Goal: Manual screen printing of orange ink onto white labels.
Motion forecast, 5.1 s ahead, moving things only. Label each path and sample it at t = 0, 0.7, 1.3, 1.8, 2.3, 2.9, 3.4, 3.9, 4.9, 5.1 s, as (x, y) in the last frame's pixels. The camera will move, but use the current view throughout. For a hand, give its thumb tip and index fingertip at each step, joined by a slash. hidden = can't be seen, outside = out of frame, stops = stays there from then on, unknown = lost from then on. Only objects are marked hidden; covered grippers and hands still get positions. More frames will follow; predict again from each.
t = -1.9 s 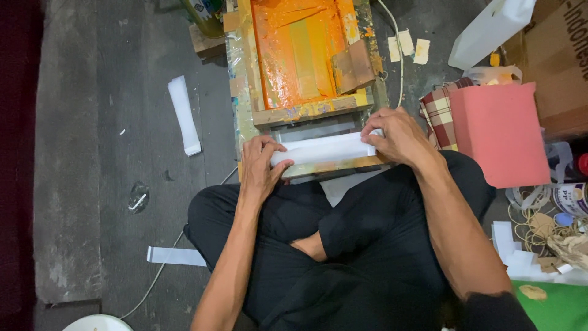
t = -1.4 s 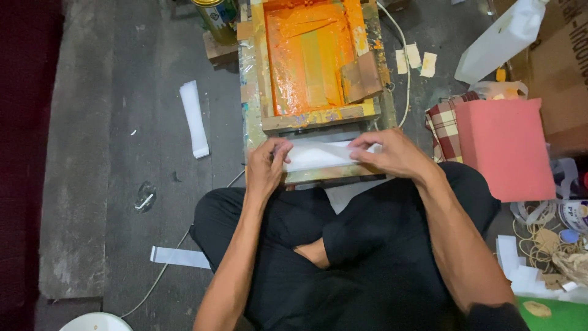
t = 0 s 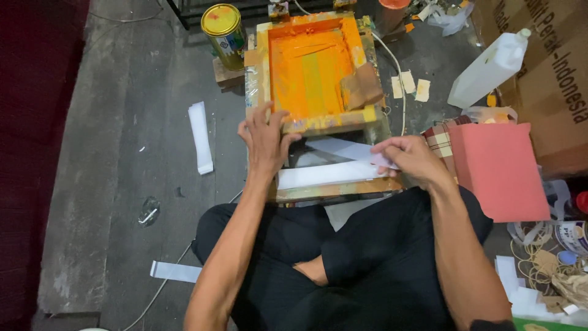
white label strip: (349, 151) (309, 116) (310, 109) (314, 105) (319, 101) (317, 99) (316, 96) (320, 110) hidden hidden
wooden screen frame with orange ink: (314, 70) (317, 40) (318, 38) (319, 39) (319, 36) (319, 36) (319, 33) (318, 47) (322, 82) (317, 76)
wooden squeegee: (362, 86) (362, 86) (362, 86) (362, 86) (362, 86) (362, 86) (362, 86) (362, 86) (356, 90) (322, 63)
left hand: (301, 134)/(287, 115) (291, 68)/(276, 46) (293, 67)/(276, 45) (293, 66)/(275, 44) (291, 61)/(274, 38) (290, 58)/(272, 36) (290, 58)/(272, 34) (297, 84)/(290, 74) (312, 122)/(302, 102) (310, 86)/(300, 51)
right hand: (387, 153)/(375, 151) (340, 159)/(325, 147) (315, 153)/(317, 131) (320, 149)/(321, 130) (321, 154)/(320, 135) (325, 151)/(322, 133) (325, 147)/(322, 131) (329, 157)/(335, 165) (352, 111)/(369, 98) (333, 83)/(333, 77)

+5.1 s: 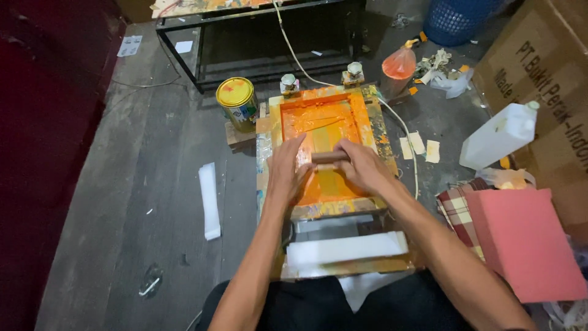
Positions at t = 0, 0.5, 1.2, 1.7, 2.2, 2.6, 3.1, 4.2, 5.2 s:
wooden squeegee: (329, 158) (314, 124) (317, 214) (313, 125) (317, 199) (319, 216) (310, 126) (320, 192) (320, 206)
left hand: (316, 166)/(306, 135) (306, 144)/(310, 133) (306, 209)/(312, 202) (304, 139)/(309, 131) (305, 195)/(313, 189) (305, 204)/(311, 198) (299, 143)/(307, 131) (301, 189)/(310, 181) (309, 204)/(314, 192)
right hand: (339, 164)/(338, 158) (332, 139)/(328, 138) (339, 206)/(343, 207) (329, 140)/(319, 136) (332, 193)/(329, 195) (338, 202)/(336, 203) (329, 139)/(317, 133) (334, 190)/(327, 184) (342, 198)/(328, 196)

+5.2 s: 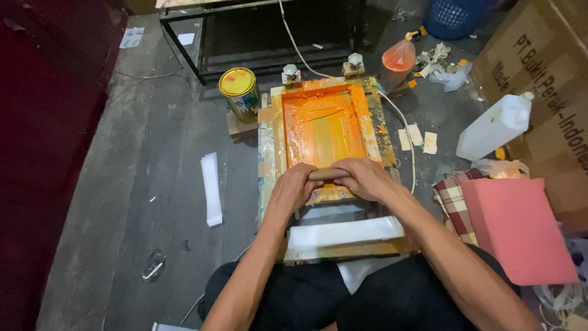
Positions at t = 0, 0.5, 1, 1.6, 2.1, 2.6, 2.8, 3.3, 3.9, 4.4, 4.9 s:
wooden squeegee: (327, 175) (326, 154) (321, 125) (328, 182) (320, 130) (321, 138) (325, 165) (330, 184) (321, 120) (323, 168) (330, 183)
left hand: (313, 183)/(318, 172) (312, 165)/(319, 156) (307, 130)/(313, 121) (310, 191)/(315, 187) (303, 138)/(311, 126) (306, 144)/(313, 136) (308, 171)/(317, 164) (309, 190)/(320, 182) (307, 125)/(312, 115) (307, 175)/(315, 167) (311, 191)/(317, 186)
right hand: (346, 177)/(332, 175) (337, 160)/(328, 156) (334, 126)/(322, 119) (346, 189)/(331, 184) (332, 133)/(323, 127) (335, 140)/(321, 136) (341, 168)/(325, 163) (345, 189)/(333, 185) (337, 119)/(325, 113) (338, 172)/(326, 167) (346, 189)/(335, 186)

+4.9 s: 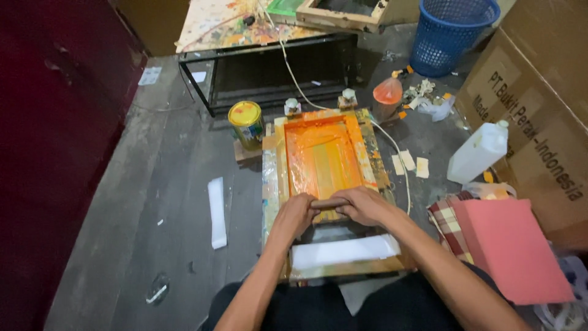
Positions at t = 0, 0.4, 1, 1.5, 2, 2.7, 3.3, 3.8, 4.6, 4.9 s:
wooden squeegee: (329, 203) (321, 150) (321, 184) (326, 212) (319, 151) (321, 190) (324, 195) (317, 152) (323, 209) (323, 192)
left hand: (311, 211)/(317, 207) (304, 157)/(311, 146) (306, 190)/(313, 181) (308, 219)/(316, 212) (303, 158)/(310, 148) (304, 197)/(312, 191) (305, 205)/(311, 200) (301, 158)/(309, 146) (304, 218)/(309, 212) (306, 202)/(310, 198)
right hand: (344, 209)/(333, 206) (331, 150)/(324, 145) (335, 186)/(325, 184) (339, 218)/(333, 217) (331, 152)/(323, 148) (337, 192)/(326, 191) (339, 200)/(331, 200) (329, 151)/(321, 144) (337, 213)/(334, 219) (337, 197)/(327, 197)

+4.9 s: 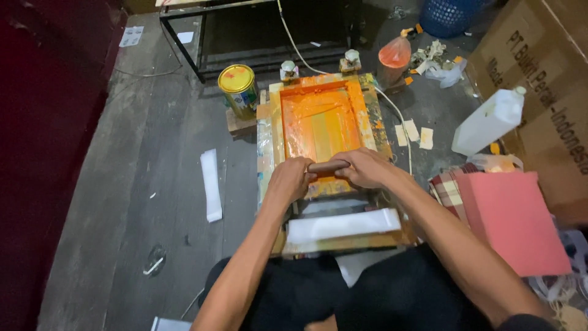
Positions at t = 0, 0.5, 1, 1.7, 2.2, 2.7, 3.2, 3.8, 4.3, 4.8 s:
wooden squeegee: (327, 166) (319, 121) (322, 167) (325, 146) (322, 132) (324, 182) (324, 158) (320, 141) (322, 186) (323, 160)
left hand: (309, 177)/(313, 172) (302, 128)/(309, 116) (304, 176)/(312, 168) (306, 154)/(315, 144) (304, 139)/(311, 128) (303, 191)/(310, 189) (303, 167)/(312, 156) (301, 146)/(310, 137) (302, 196)/(310, 189) (303, 170)/(313, 161)
right hand: (342, 172)/(331, 171) (332, 120)/(322, 114) (341, 170)/(329, 168) (339, 148)/(325, 141) (333, 135)/(328, 128) (339, 188)/(331, 186) (337, 159)/(327, 150) (332, 143)/(324, 136) (334, 194)/(331, 194) (337, 162)/(327, 159)

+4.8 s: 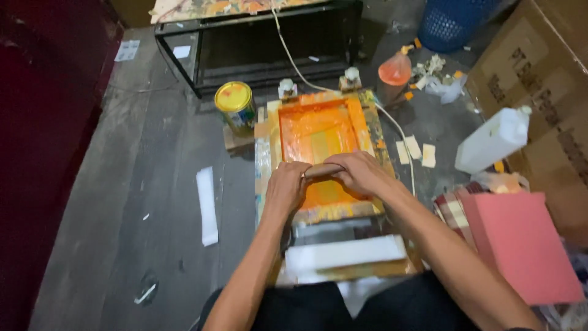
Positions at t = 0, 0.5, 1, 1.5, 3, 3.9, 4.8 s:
wooden squeegee: (322, 171) (319, 146) (324, 195) (326, 198) (322, 204) (320, 156) (327, 194)
left hand: (302, 181)/(313, 171) (300, 151)/(308, 141) (302, 204)/(308, 200) (305, 207)/(310, 204) (302, 214)/(310, 207) (301, 162)/(309, 150) (305, 204)/(315, 193)
right hand: (337, 173)/(327, 170) (334, 148)/(322, 138) (337, 202)/(327, 199) (341, 203)/(333, 204) (339, 211)/(332, 208) (338, 160)/(324, 148) (343, 196)/(333, 195)

